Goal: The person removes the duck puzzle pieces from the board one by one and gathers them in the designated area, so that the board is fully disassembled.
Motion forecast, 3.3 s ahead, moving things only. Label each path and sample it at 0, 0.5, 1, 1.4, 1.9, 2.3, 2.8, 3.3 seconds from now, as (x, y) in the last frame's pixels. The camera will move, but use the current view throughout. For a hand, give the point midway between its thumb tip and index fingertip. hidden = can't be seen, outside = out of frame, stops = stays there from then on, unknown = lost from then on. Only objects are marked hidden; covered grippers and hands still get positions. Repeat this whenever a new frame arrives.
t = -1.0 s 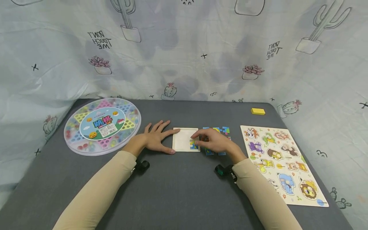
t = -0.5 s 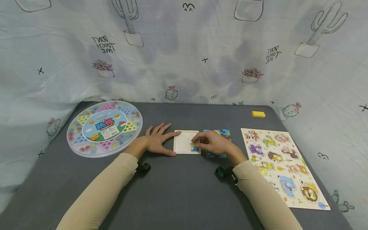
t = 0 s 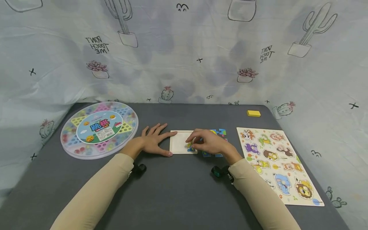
blue and yellow jigsaw piece: (190, 148) (190, 148) (193, 144) (205, 143) (214, 143) (222, 145) (227, 147) (228, 152)
right hand: (187, 146) (185, 148) (189, 145) (198, 145) (209, 145) (217, 146) (223, 149) (225, 152)

